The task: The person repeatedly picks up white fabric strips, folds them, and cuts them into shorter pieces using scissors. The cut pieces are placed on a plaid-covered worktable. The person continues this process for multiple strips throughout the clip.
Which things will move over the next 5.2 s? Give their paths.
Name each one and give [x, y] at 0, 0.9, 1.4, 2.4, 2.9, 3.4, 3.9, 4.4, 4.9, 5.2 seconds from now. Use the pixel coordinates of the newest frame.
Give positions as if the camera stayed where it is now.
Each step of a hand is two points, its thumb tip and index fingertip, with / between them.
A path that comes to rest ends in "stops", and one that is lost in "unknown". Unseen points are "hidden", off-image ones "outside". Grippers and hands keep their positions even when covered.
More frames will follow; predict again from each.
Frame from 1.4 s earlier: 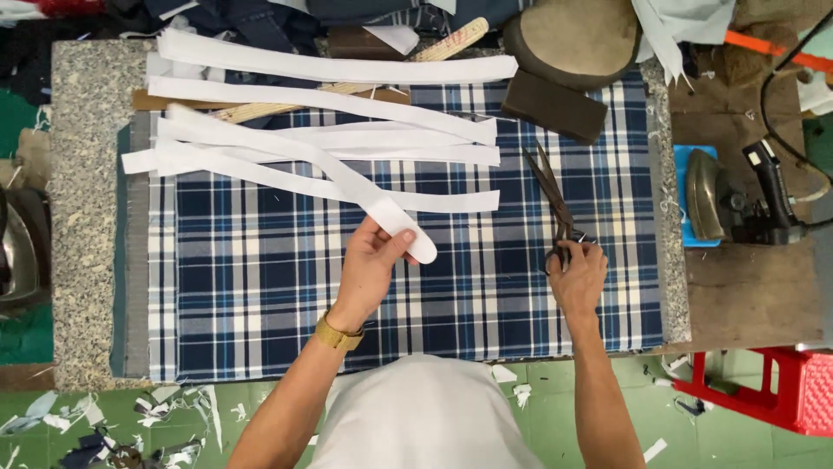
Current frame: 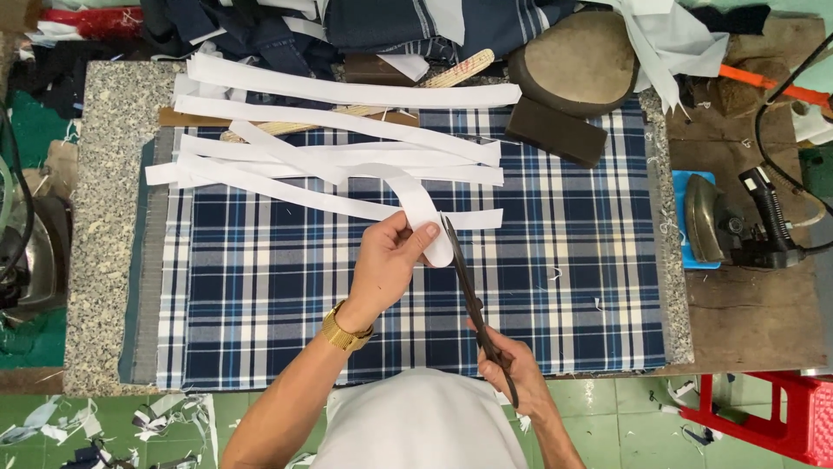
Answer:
large black scissors: [476, 317] [477, 314] [479, 313] [495, 307] [553, 254] [563, 250] stops
white fabric strip with rounded end: [341, 173] [339, 175] [339, 174] [347, 169] [345, 187] [357, 192] [370, 238] [355, 137] [347, 84] [354, 104]
left hand: [435, 228]/[441, 228] [434, 227]/[440, 227] [437, 228]/[443, 226] [430, 222]/[439, 212] [414, 225]/[424, 216] [460, 263]/[469, 261] [288, 204]/[296, 201] [263, 127]/[260, 124] [266, 71]/[264, 81] [278, 111]/[253, 110]
right hand: [474, 360]/[467, 320] [477, 363]/[472, 319] [477, 359]/[473, 318] [497, 353]/[487, 312] [536, 281]/[562, 266] [480, 269]/[479, 254] [522, 263]/[519, 267] [523, 146]/[522, 153] [529, 94]/[533, 97] [519, 159]/[514, 180]

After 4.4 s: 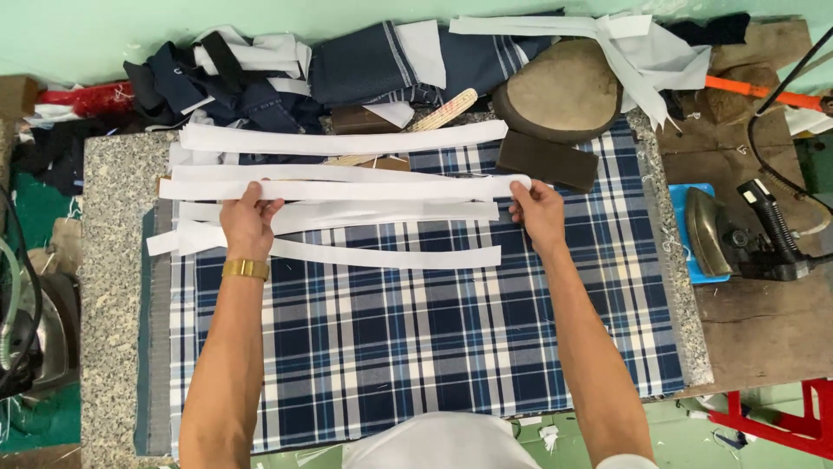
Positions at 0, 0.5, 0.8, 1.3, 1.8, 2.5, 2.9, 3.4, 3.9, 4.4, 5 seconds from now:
white fabric strip with rounded end: [345, 190] [333, 140] [342, 157] stops
white fabric strip with square ends: [341, 257] [341, 257] [341, 257] [335, 258] [330, 301] [331, 319] [324, 280] [316, 271] [313, 260] [309, 247] [311, 256]
left hand: [255, 189]/[252, 185] [253, 136]/[253, 144] [268, 173]/[244, 173] [424, 295]/[445, 290] [420, 324]/[426, 311] [459, 352]/[452, 325] [450, 299]/[444, 283] [441, 291]/[434, 276] [445, 293]/[441, 271] [439, 288]/[440, 289] [431, 285]/[435, 283]
right hand: [512, 184]/[512, 191] [513, 133]/[517, 134] [509, 198]/[507, 216] [484, 288]/[479, 302] [469, 357]/[490, 324] [473, 359]/[471, 351] [480, 299]/[473, 272] [468, 285]/[458, 274] [467, 283]/[454, 280] [455, 284]/[444, 281] [457, 283]/[451, 278]

